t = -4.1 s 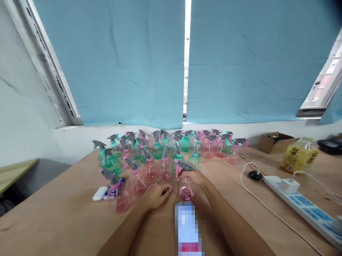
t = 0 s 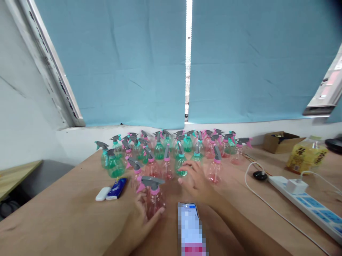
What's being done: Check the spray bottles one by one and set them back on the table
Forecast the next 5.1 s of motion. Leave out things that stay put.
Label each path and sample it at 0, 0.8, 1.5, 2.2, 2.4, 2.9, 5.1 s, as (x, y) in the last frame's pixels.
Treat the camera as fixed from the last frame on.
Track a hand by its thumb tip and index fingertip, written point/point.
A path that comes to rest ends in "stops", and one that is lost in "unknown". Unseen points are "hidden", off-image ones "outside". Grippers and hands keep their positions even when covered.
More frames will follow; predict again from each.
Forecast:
pink spray bottle: (154, 200) (187, 184) (187, 185) (185, 185) (184, 184) (184, 184) (130, 202)
left hand: (160, 208)/(152, 192) (177, 190)/(175, 190) (183, 200)/(181, 204) (170, 182)/(166, 190) stops
right hand: (183, 180)/(180, 170) (180, 169)/(178, 169) (180, 171)/(174, 164) (181, 173)/(174, 171) (180, 173)/(175, 173) (180, 173)/(175, 172) (122, 188)/(126, 189)

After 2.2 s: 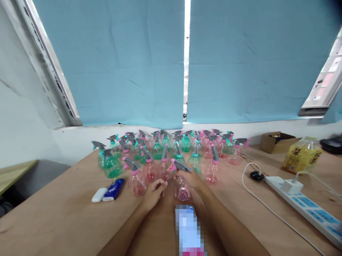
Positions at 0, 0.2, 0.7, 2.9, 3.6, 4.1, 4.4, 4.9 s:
pink spray bottle: (182, 186) (182, 185) (182, 185) (127, 203) stops
pink spray bottle: (137, 180) (137, 180) (137, 180) (137, 180) (137, 180) (138, 178) (157, 172) (177, 180)
right hand: (178, 174)/(172, 171) (177, 174)/(173, 174) (178, 173)/(173, 173) (118, 190)/(123, 191) (134, 169)/(129, 170) (142, 168)/(135, 168) (162, 157)/(159, 154) (176, 167)/(178, 156)

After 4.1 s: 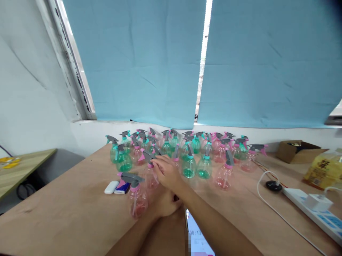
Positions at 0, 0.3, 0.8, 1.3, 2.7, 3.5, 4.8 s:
pink spray bottle: (153, 174) (173, 169) (191, 180) (195, 186) (195, 187) (195, 185) (154, 175)
right hand: (155, 165)/(149, 163) (176, 155)/(173, 152) (188, 166)/(191, 156) (192, 174)/(184, 168) (192, 175)/(185, 172) (192, 175)/(184, 169) (149, 161)/(149, 156)

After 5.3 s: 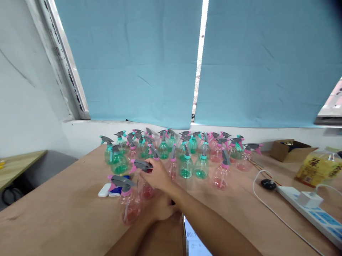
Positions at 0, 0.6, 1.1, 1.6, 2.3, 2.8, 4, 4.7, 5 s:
pink spray bottle: (156, 156) (158, 167) (162, 146) (191, 181) (192, 187) (191, 187) (191, 188) (181, 172) (159, 146)
right hand: (139, 171)/(142, 167) (152, 154)/(154, 163) (171, 134)/(167, 132) (188, 162)/(191, 152) (187, 175)/(180, 175) (187, 176)/(180, 175) (186, 176)/(181, 175) (185, 147)/(184, 145) (163, 135)/(164, 132)

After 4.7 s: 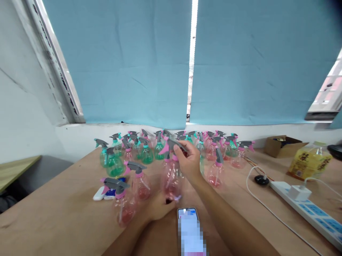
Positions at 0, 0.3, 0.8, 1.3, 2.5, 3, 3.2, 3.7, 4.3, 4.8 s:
pink spray bottle: (172, 173) (150, 147) (150, 168) stops
pink spray bottle: (168, 167) (168, 167) (168, 167) (168, 167) (173, 179) (180, 184) (181, 183) stops
right hand: (177, 148)/(175, 145) (155, 137)/(156, 133) (148, 158)/(147, 154) (152, 149)/(151, 145) (169, 165)/(166, 157) (177, 173)/(174, 174) (179, 172)/(173, 170) (180, 173)/(175, 173) stops

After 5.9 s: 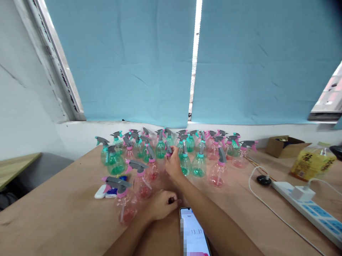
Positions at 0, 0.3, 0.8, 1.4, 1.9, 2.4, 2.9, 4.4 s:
green spray bottle: (185, 163) (185, 163) (184, 164) (186, 177) (187, 182) (186, 182) (186, 183) (183, 171)
right hand: (166, 157)/(169, 147) (166, 157)/(170, 144) (182, 152)/(184, 138) (183, 163)/(182, 154) (182, 172)/(178, 171) (182, 172)/(178, 170) (181, 173)/(175, 168) (181, 166)/(186, 154)

